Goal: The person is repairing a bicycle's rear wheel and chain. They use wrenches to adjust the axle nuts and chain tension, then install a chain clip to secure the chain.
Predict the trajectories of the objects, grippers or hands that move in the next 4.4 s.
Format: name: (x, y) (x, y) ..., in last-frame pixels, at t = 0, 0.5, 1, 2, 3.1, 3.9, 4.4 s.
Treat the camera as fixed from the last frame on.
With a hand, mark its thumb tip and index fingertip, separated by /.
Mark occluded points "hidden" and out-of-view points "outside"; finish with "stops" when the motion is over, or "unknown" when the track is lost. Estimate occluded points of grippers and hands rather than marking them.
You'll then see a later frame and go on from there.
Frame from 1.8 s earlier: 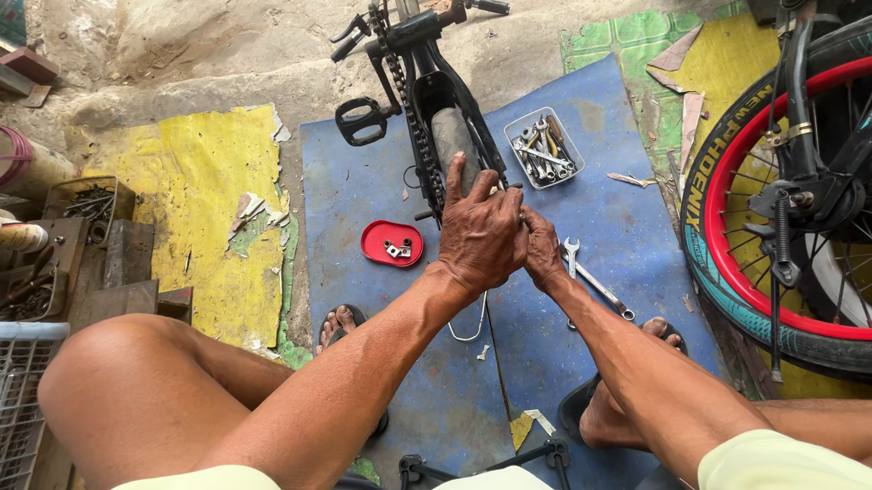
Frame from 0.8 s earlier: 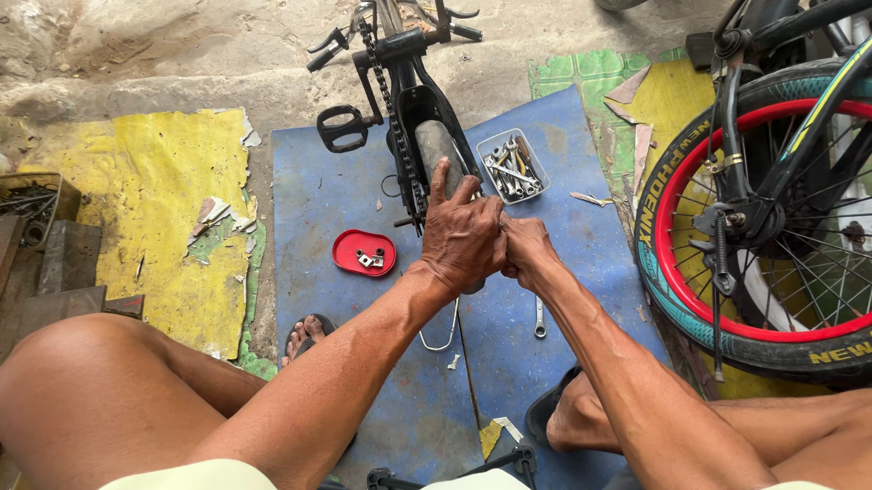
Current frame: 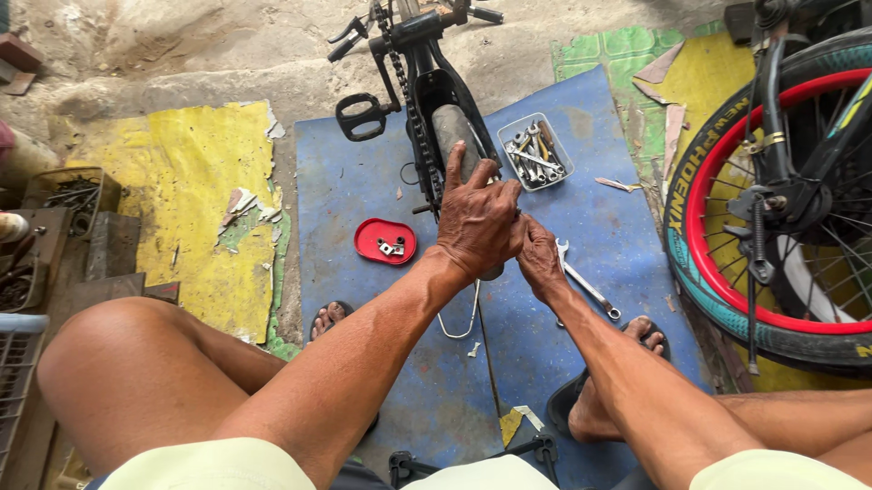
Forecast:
right hand: (512, 220)/(501, 222) (499, 221)/(495, 215) (498, 222)/(497, 218) (518, 198)/(529, 217) (498, 214)/(500, 229) (519, 194)/(528, 211) (514, 210)/(507, 232)

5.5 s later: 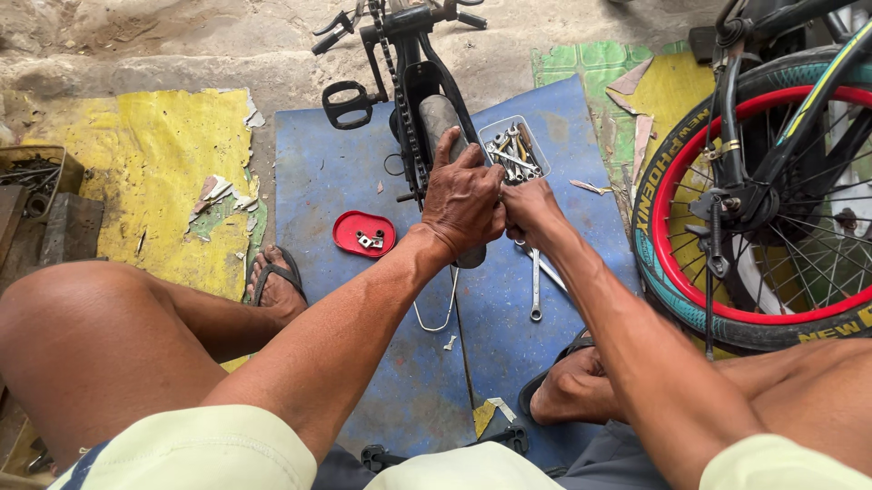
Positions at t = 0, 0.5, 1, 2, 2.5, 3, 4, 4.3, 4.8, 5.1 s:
right hand: (495, 181)/(512, 202) (487, 209)/(483, 219) (494, 198)/(496, 215) (483, 207)/(480, 219) (490, 196)/(497, 210) (500, 194)/(499, 219) (492, 201)/(495, 210) (490, 181)/(496, 197) (495, 203)/(487, 227) (485, 206)/(477, 215)

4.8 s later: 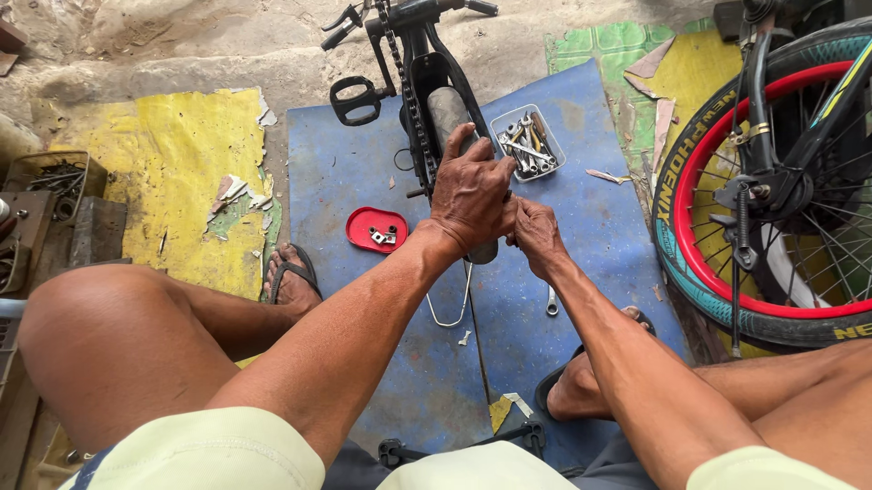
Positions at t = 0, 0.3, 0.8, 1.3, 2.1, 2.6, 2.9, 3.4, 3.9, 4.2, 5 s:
small bicycle wheel with gray tire: (452, 124) (453, 124) (453, 124) (453, 124) (454, 125) (451, 118) (452, 123) (452, 121) (449, 118) (462, 174) (462, 174)
dark open-end wrench: hidden hidden hidden hidden hidden hidden hidden hidden (527, 125) (597, 175) (593, 200)
small silver wrench: hidden hidden hidden hidden hidden hidden hidden (511, 138) (516, 140) (583, 177) (576, 201)
left hand: (506, 199)/(506, 173) (508, 198)/(503, 179) (509, 200)/(506, 176) (512, 202)/(505, 180) (510, 199)/(511, 175) (509, 193)/(509, 168) (500, 191)/(507, 162) (498, 208)/(505, 157) (505, 198)/(493, 123) (415, 111)/(386, 122) (368, 98)/(371, 125)
right hand: (508, 196)/(501, 221) (498, 199)/(490, 208) (497, 200)/(499, 217) (507, 183)/(511, 198) (509, 175)/(514, 191) (517, 171)/(521, 201) (518, 169)/(514, 191) (498, 160)/(513, 167) (519, 129)/(537, 146) (587, 180)/(590, 201) (581, 207)/(588, 231)

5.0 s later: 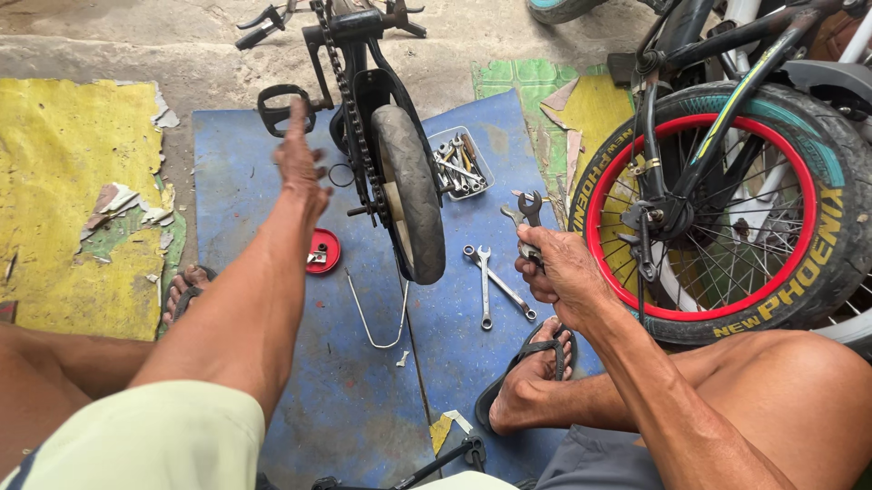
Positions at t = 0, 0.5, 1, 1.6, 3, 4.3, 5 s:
black bicycle pedal: (285, 109) (261, 70) (282, 87) (283, 117) stops
small bicycle wheel with gray tire: (407, 193) (407, 193) (406, 194) (407, 193) (406, 169) stops
dark open-end wrench: (531, 222) (523, 221) (520, 228) (491, 256) hidden hidden hidden
small silver wrench: (516, 223) (509, 223) (505, 229) (482, 257) (361, 235) (392, 245) (390, 242)
left hand: (300, 108)/(298, 135) (250, 79)/(251, 88) (277, 74)/(272, 88) (275, 114)/(276, 125) (366, 246)/(371, 250) (399, 239)/(398, 239) (395, 223)/(389, 230)
right hand: (521, 229)/(528, 251) (515, 229)/(519, 250) (511, 237)/(512, 256) (491, 266)/(487, 282) (397, 231)/(406, 240) (392, 238)/(414, 209) (396, 228)/(415, 232)

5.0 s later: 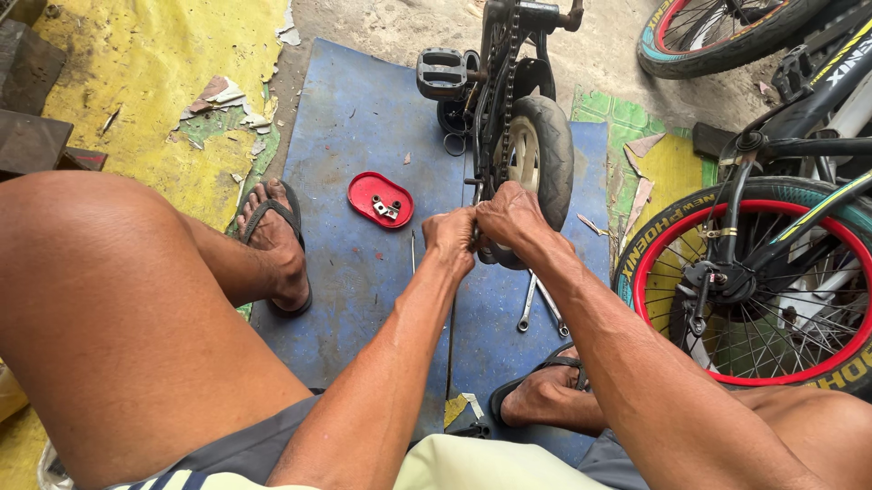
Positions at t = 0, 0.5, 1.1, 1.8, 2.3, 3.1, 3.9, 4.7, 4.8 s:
left hand: (484, 204)/(477, 210) (480, 218)/(477, 210) (481, 204)/(482, 189) (473, 210)/(476, 207) (472, 204)/(473, 196) (479, 218)/(488, 222) (473, 208)/(476, 206) (481, 218)/(487, 216) (484, 227)/(489, 221)
right hand: (485, 210)/(498, 220) (478, 214)/(498, 216) (478, 213)/(492, 215) (480, 216)/(495, 218) (483, 212)/(487, 216) (498, 236)/(500, 229) (474, 219)/(485, 226) (477, 223)/(485, 230) (477, 226)/(485, 235)

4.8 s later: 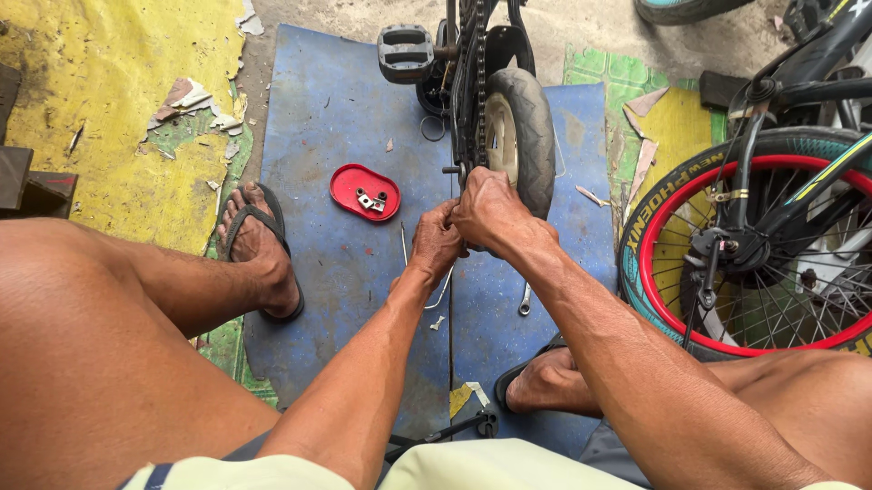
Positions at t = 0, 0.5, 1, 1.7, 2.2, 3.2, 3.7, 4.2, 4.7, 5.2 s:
left hand: (472, 214)/(478, 207) (456, 211)/(452, 209) (447, 207)/(444, 202) (448, 224)/(446, 228) (482, 225)/(458, 212) (474, 220)/(487, 211) (465, 208)/(476, 220) (476, 215)/(473, 230) (478, 223)/(462, 230) (474, 226)/(460, 231)
right hand: (463, 214)/(474, 223) (456, 207)/(471, 191) (464, 210)/(473, 209) (457, 210)/(472, 209) (453, 214)/(482, 209) (482, 234)/(482, 216) (461, 209)/(473, 211) (464, 207)/(477, 207) (466, 219)/(477, 222) (471, 211)/(475, 211)

